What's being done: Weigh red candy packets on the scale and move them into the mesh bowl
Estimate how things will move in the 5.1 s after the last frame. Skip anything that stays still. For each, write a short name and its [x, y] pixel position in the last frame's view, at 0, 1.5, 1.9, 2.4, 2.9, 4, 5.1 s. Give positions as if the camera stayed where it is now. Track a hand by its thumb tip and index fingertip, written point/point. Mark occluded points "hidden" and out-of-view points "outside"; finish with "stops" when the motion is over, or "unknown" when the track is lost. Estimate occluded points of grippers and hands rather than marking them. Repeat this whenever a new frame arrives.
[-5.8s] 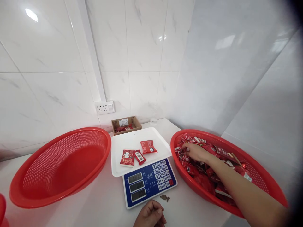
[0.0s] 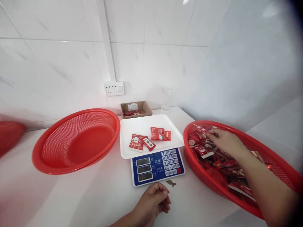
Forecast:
right hand: [208, 133]/[206, 134] [199, 163]/[196, 167] [196, 149]/[190, 147] [189, 152]/[185, 150] [187, 150]/[185, 151] [188, 141]/[188, 144] [190, 138]/[190, 136]

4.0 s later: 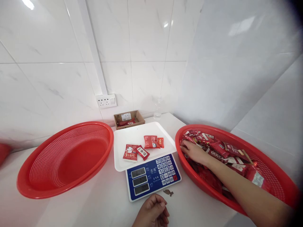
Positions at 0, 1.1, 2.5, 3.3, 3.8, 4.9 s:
square red packet with white cartoon: [131, 153] [131, 153] [131, 153] [131, 153] [131, 153] [129, 146]
left hand: [165, 201]/[163, 205] [165, 201]/[163, 205] [166, 204]/[163, 205] [166, 207]/[165, 207] [161, 218]/[162, 213] [131, 155]/[132, 142]
right hand: [180, 146]/[181, 149] [182, 143]/[182, 141] [182, 144]/[179, 138] [183, 143]/[178, 134] outside outside

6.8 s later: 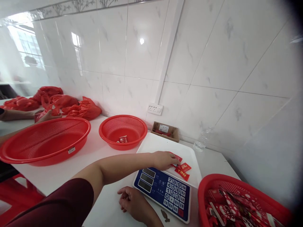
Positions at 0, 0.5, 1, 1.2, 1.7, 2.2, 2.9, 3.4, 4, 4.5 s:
square red candy packet: [177, 160] [148, 148] [127, 138] stops
slim red packet with yellow lettering: [182, 173] [182, 173] [184, 175] [190, 173] hidden hidden hidden hidden hidden hidden
left hand: [172, 166]/[181, 165] [135, 129]/[139, 126] [190, 187]/[191, 168] [194, 195]/[194, 179] [181, 182]/[175, 172] [137, 145]/[137, 140] [153, 193]/[150, 199] [156, 221]/[158, 226] [154, 210]/[157, 217] [154, 208]/[156, 215]
right hand: [120, 202]/[116, 195] [120, 202]/[116, 194] [119, 202]/[116, 194] [120, 202]/[117, 195] [119, 202]/[118, 195] [118, 200]/[118, 195] [170, 223]/[165, 209] outside outside/[208, 220] outside

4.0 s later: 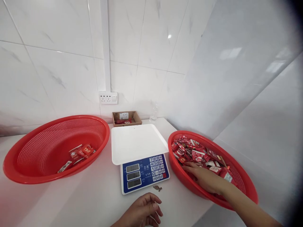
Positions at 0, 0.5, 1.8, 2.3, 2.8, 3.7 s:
right hand: [194, 177]/[179, 168] [189, 168]/[193, 169] unknown

